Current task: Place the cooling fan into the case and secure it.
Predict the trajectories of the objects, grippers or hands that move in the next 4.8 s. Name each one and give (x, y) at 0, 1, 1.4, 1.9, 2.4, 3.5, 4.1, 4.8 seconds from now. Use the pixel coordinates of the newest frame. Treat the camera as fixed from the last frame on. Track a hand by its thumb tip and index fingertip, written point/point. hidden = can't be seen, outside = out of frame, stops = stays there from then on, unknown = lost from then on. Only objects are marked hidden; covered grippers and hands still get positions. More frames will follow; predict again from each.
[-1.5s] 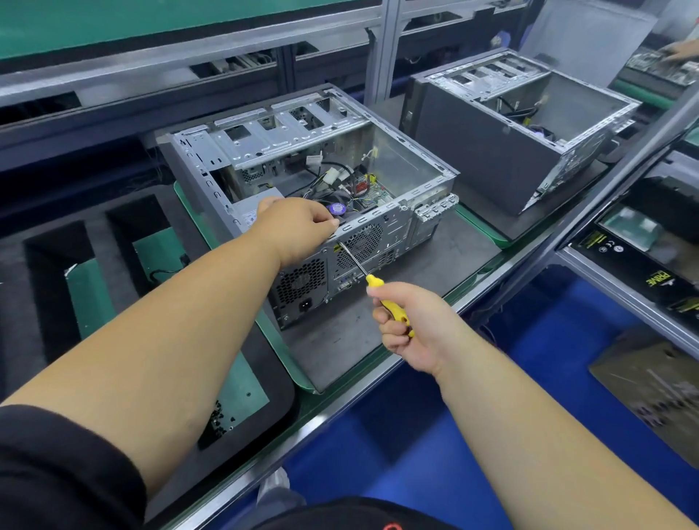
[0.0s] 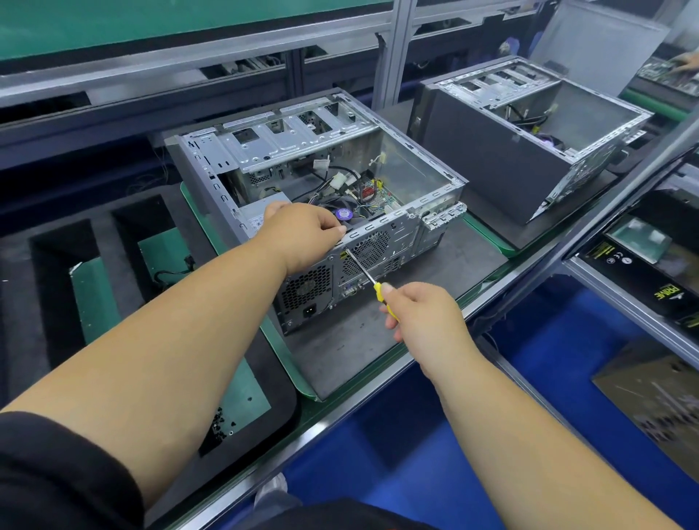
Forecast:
yellow and black screwdriver: (380, 292) (385, 290) (276, 304) (204, 372) (216, 393) (202, 377) (171, 314) (280, 254)
small screw: hidden hidden hidden hidden hidden hidden (159, 337) (212, 272)
left hand: (339, 217)/(330, 235) (330, 221)/(340, 216) (182, 244)/(199, 230) (106, 347)/(121, 334) (125, 382)/(132, 378) (130, 362)/(135, 357) (174, 346)/(182, 340) (206, 273)/(218, 266)
right hand: (383, 281)/(383, 312) (374, 291)/(398, 317) (292, 318)/(273, 297) (203, 374)/(203, 371) (209, 385)/(218, 388) (192, 372)/(206, 372) (164, 312)/(170, 310) (292, 234)/(286, 238)

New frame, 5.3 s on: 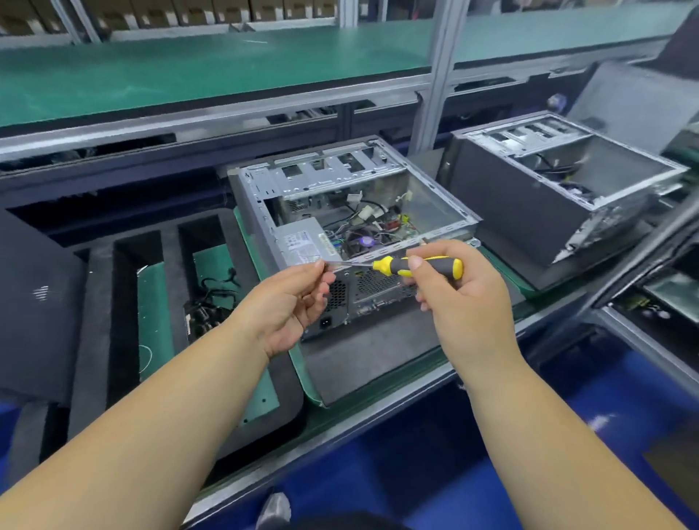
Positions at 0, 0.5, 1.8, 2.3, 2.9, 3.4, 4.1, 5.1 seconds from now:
yellow and black screwdriver: (398, 266) (435, 279) (420, 302) (398, 338) (388, 342) (385, 343) stops
small screw: (331, 263) (366, 264) (377, 262) (373, 313) (366, 308) (362, 306) (361, 302) hidden
left hand: (324, 265)/(333, 268) (357, 258)/(362, 262) (375, 250)/(379, 255) (372, 257)/(340, 267) (372, 256)/(341, 266) stops
right hand: (413, 260)/(409, 255) (451, 278)/(449, 271) (427, 308)/(425, 308) (404, 338)/(402, 345) (399, 333)/(386, 353) (394, 330)/(376, 355) (390, 328)/(382, 358) (390, 330)/(384, 358)

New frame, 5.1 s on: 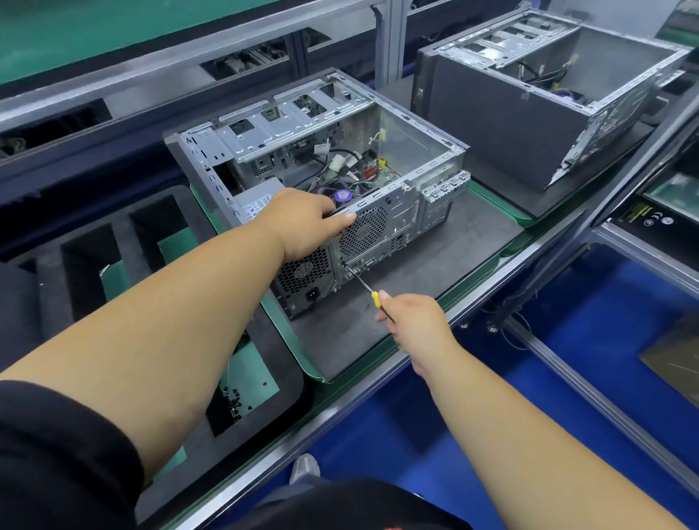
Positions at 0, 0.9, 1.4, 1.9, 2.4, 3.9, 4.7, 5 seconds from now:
yellow and black screwdriver: (378, 301) (378, 302) (384, 300) (416, 273) (425, 243) (430, 235) (427, 236) (427, 245)
left hand: (351, 211)/(324, 227) (352, 210)/(323, 226) (352, 209)/(323, 228) (354, 215)/(328, 223) (384, 209)/(376, 182) (384, 206)/(379, 191) (385, 205)/(378, 185) (377, 203)/(382, 201)
right hand: (384, 291)/(383, 321) (370, 304)/(388, 321) (382, 290)/(383, 315) (423, 273)/(405, 289) (432, 242)/(419, 259) (436, 235)/(433, 253) (427, 228)/(430, 253) (425, 237)/(409, 252)

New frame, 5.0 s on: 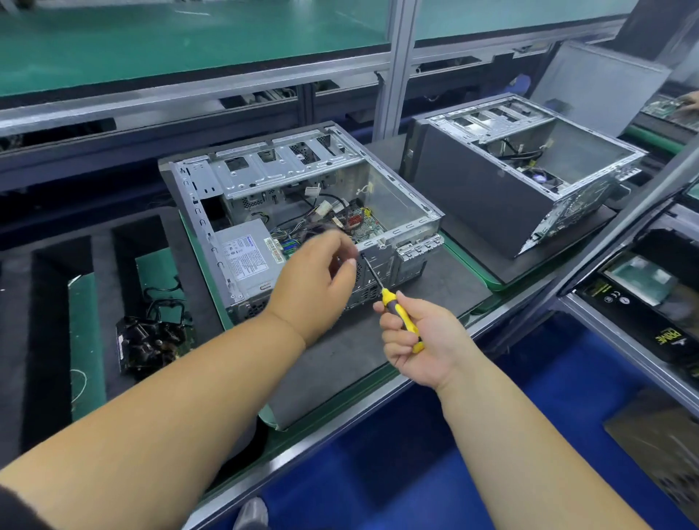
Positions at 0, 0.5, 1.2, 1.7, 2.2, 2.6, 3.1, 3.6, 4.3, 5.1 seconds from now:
yellow and black screwdriver: (393, 305) (397, 299) (396, 297) (404, 294) (404, 294) (395, 297) (399, 291) (391, 292) (393, 299) (393, 300)
left hand: (349, 261)/(354, 259) (386, 276)/(390, 281) (365, 254)/(376, 258) (361, 235)/(354, 239) (358, 269)/(342, 244) (359, 263)/(352, 231) (360, 262)/(353, 234) (364, 254)/(352, 235) stops
right hand: (393, 296)/(375, 311) (386, 298)/(395, 303) (391, 301)/(401, 299) (406, 295)/(411, 297) (410, 293)/(410, 296) (405, 290)/(395, 313) (403, 286)/(408, 309) (399, 287)/(404, 319) (397, 289)/(382, 314) (389, 293)/(395, 314)

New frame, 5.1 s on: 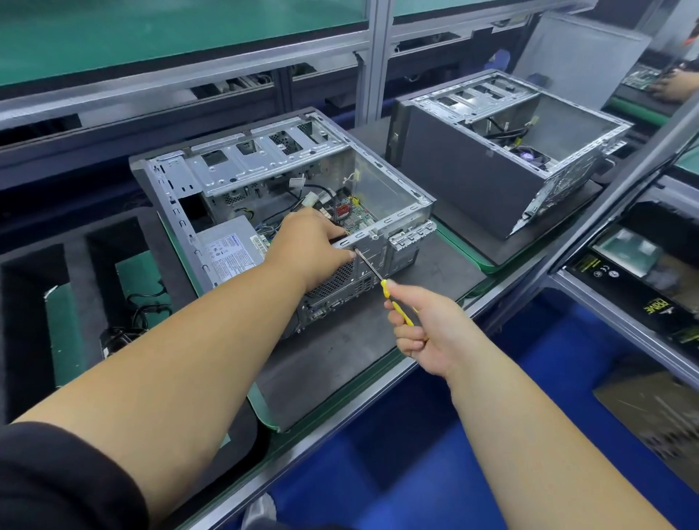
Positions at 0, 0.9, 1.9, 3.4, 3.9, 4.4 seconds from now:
right hand: (385, 286)/(392, 307) (395, 291)/(412, 308) (397, 282)/(388, 306) (386, 288)/(399, 307) (392, 275)/(384, 300) (396, 283)/(378, 310)

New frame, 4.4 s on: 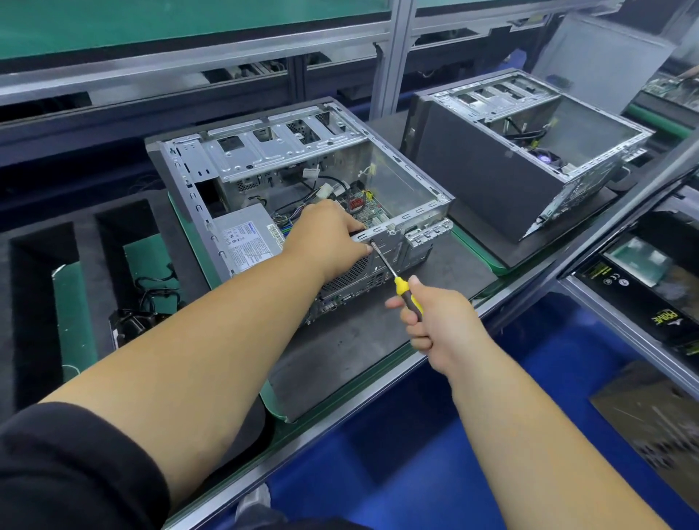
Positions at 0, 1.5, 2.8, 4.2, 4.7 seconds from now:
yellow and black screwdriver: (404, 288) (407, 281) (363, 346) (359, 332) (369, 323)
left hand: (371, 242)/(362, 227) (371, 241)/(365, 227) (340, 268)/(322, 238) (336, 269)/(313, 257) (337, 269)/(312, 258)
right hand: (412, 279)/(392, 306) (401, 283)/(416, 297) (358, 342)/(371, 366) (363, 324)/(366, 345) (367, 319)/(371, 318)

